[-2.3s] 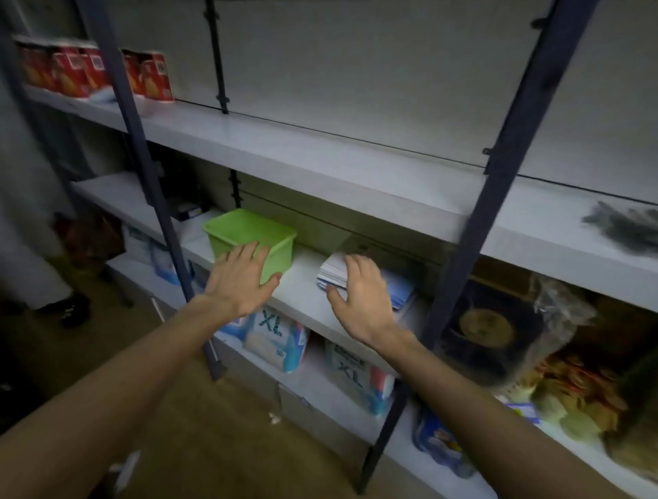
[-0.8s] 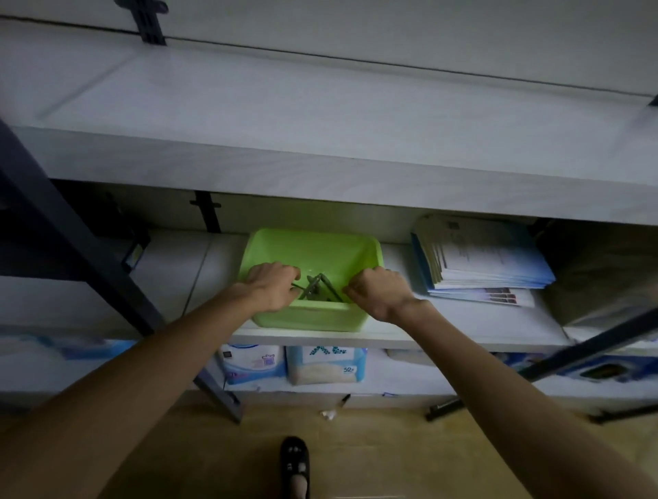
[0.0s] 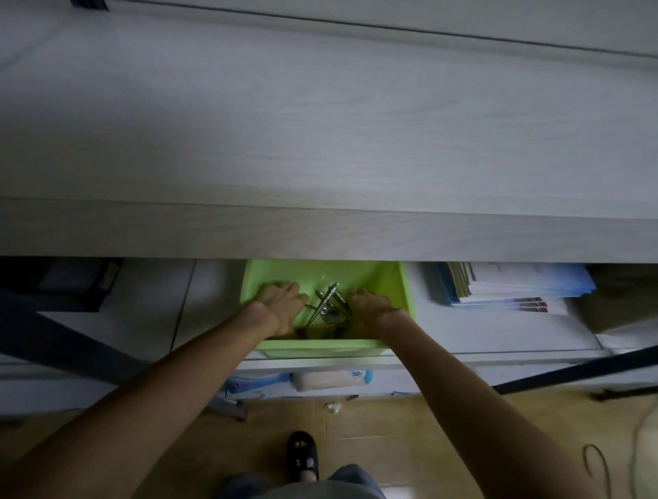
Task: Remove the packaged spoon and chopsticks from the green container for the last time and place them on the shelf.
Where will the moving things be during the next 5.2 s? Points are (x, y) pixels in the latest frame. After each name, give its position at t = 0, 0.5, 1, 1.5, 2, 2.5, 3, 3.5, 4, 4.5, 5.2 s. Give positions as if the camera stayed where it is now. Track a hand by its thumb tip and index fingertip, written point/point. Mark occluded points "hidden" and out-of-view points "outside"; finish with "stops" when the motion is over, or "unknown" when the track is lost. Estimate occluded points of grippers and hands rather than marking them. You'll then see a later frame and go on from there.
bunch of metal spoons: (324, 306) (317, 309) (321, 304) (322, 300) (316, 262) (312, 266) (337, 295) (608, 388) outside outside outside
packaged wooden chopsticks: hidden (318, 309) (322, 307) (325, 305) (328, 272) (344, 283) (387, 361) outside hidden hidden outside
dark metal spoon: (342, 305) (351, 318) (354, 318) (366, 316) (368, 291) (379, 279) (425, 334) outside outside outside outside
left hand: (292, 324)/(302, 298) (300, 309)/(300, 301) (308, 308)/(304, 296) (295, 300)/(305, 292) (303, 272)/(298, 264) (292, 271)/(284, 262) (325, 318)/(308, 331) (601, 409)/(592, 433) outside outside outside
right hand: (335, 327)/(349, 302) (337, 319)/(351, 304) (345, 324)/(354, 307) (347, 313)/(355, 312) (349, 288)/(355, 294) (372, 279)/(377, 293) (420, 334)/(415, 341) outside outside outside outside

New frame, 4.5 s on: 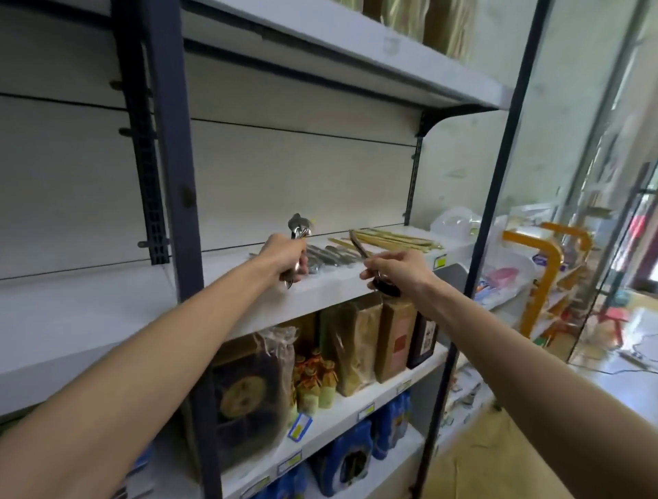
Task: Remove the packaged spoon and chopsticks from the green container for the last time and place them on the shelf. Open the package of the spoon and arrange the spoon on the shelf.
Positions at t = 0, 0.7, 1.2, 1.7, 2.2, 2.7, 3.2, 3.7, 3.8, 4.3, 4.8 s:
bunch of metal spoons: (297, 237) (285, 224) (302, 219) (313, 224) (315, 226) (320, 231) (309, 234) (318, 250) (321, 249) (332, 251) (332, 253)
packaged wooden chopsticks: (292, 259) (340, 198) (382, 196) (389, 200) (401, 210) (416, 226) (416, 226) (416, 226) (416, 226) (406, 218) (414, 217)
pair of wooden chopsticks with label: hidden hidden (375, 250) (375, 250) (375, 250) (375, 250) (375, 250) (375, 250) (375, 250) (371, 232) (380, 231)
dark metal spoon: (372, 263) (326, 241) (348, 260) (348, 260) (348, 260) (348, 260) (348, 260) (348, 260) (348, 260) hidden hidden
left hand: (304, 249)/(305, 255) (296, 230)/(293, 236) (317, 218)/(319, 229) (330, 220)/(331, 232) (330, 228)/(329, 233) (335, 237)/(333, 235) (328, 239)/(323, 232) (324, 240)/(324, 228) (331, 242)/(329, 233) (350, 240)/(336, 244) (368, 245)/(354, 243)
right hand: (368, 262)/(366, 266) (319, 242)/(325, 246) (325, 205)/(321, 214) (328, 215)/(328, 217) (347, 216)/(348, 224) (350, 214)/(351, 229) (331, 215)/(327, 224) (348, 242)/(343, 240) (353, 247)/(347, 245) (369, 243)/(361, 244) (374, 245)/(366, 240)

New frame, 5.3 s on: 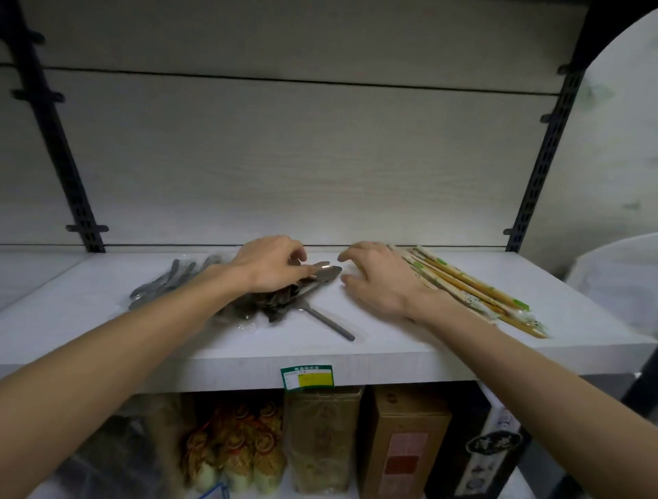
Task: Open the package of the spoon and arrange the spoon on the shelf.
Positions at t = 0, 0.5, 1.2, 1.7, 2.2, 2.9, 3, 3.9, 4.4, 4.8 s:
bunch of metal spoons: (311, 281) (282, 280) (202, 284) (194, 280) (200, 275) (200, 275) hidden hidden hidden hidden
metal spoon: hidden hidden hidden (209, 279) (248, 238) (266, 242) (269, 241) (292, 291) (302, 283) (303, 285)
metal spoon: hidden hidden hidden hidden hidden (187, 264) (208, 264) (262, 307) (262, 307) (280, 304)
left hand: (321, 266)/(307, 262) (273, 296)/(270, 285) (167, 288)/(185, 275) (170, 276)/(181, 267) (195, 244)/(196, 250) (183, 259)/(198, 258) (186, 246)/(203, 246) (265, 261)/(277, 262) (272, 296)/(289, 271) (283, 287)/(294, 279)
right hand: (346, 277)/(340, 260) (310, 290)/(289, 272) (206, 293)/(215, 289) (225, 283)/(220, 283) (272, 243)/(267, 241) (287, 227)/(286, 232) (291, 225)/(290, 228) (284, 261)/(287, 260) (300, 254)/(301, 260) (300, 258)/(301, 263)

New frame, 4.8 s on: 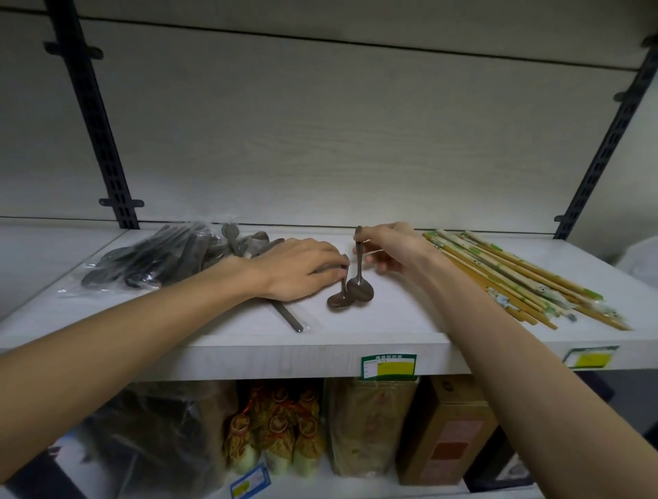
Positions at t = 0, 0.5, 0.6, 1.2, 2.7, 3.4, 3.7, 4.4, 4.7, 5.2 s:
metal spoon: (360, 269) (338, 273) (338, 276) (333, 278) (333, 278) (333, 278) (333, 278) (312, 271) (327, 252) (348, 249)
metal spoon: hidden hidden hidden (273, 249) (303, 187) (384, 284) (382, 290) stops
metal spoon: hidden hidden hidden (245, 258) (272, 182) (328, 267) (323, 265) (303, 265) (319, 244) (308, 252)
left hand: (343, 270)/(349, 262) (305, 251)/(307, 239) (288, 243)/(289, 235) (260, 266)/(230, 258) (270, 163)/(268, 153) (337, 248)/(338, 238) (328, 244)/(330, 236) (302, 242)/(303, 238) (306, 221)/(309, 220) (307, 230)/(308, 228)
right hand: (356, 240)/(357, 246) (337, 244)/(342, 243) (334, 248)/(342, 242) (271, 255)/(260, 245) (305, 208)/(305, 208) (384, 289)/(395, 296) (360, 255)/(379, 269) (315, 257)/(327, 265) (326, 219)/(335, 232) (349, 225)/(347, 232)

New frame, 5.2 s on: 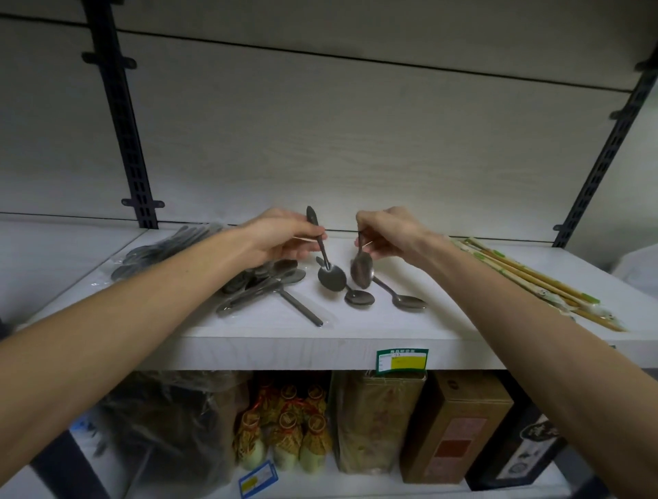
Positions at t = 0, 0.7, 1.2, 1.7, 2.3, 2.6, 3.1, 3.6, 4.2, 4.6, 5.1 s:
metal spoon: (361, 252) (350, 274) (348, 285) (351, 287) (357, 290) stops
metal spoon: (325, 253) (320, 281) stops
metal spoon: hidden hidden hidden hidden hidden hidden (268, 260) (298, 245) (322, 283) stops
left hand: (324, 233)/(323, 232) (323, 259)/(304, 256) (322, 269)/(312, 260) (326, 266)/(326, 267) (297, 239)/(296, 238) (258, 236)/(248, 239) (229, 239)/(230, 238) (269, 237)/(266, 237) (321, 253)/(314, 252) (317, 251)/(313, 241) (308, 247)/(304, 246)
right hand: (363, 229)/(361, 236) (342, 257)/(348, 258) (324, 266)/(342, 269) (335, 279)/(346, 280) (337, 265)/(352, 262) (284, 249)/(295, 252) (241, 256)/(262, 260) (295, 248)/(305, 252) (321, 284)/(335, 287) (323, 282)/(339, 285) (321, 285)/(333, 289)

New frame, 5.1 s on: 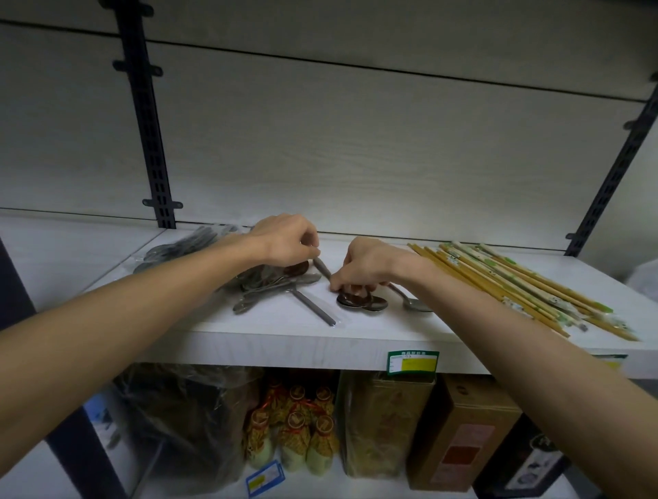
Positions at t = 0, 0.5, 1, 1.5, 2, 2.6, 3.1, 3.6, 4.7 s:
metal spoon: (284, 286) (284, 286) (284, 286) (284, 286) (278, 279) (269, 264) (282, 259) (333, 220) (372, 277)
left hand: (321, 249)/(316, 248) (283, 225)/(279, 228) (230, 245)/(224, 241) (267, 264)/(261, 254) (271, 267)/(266, 254) (268, 233)/(244, 256) (269, 263)/(267, 246) (283, 236)/(275, 236) (366, 236)/(362, 241)
right hand: (333, 286)/(345, 291) (327, 263)/(345, 268) (259, 238)/(275, 247) (288, 262)/(295, 258) (301, 275)/(296, 276) (274, 248)/(276, 225) (287, 242)/(289, 237) (368, 212)/(361, 218) (379, 288)/(383, 293)

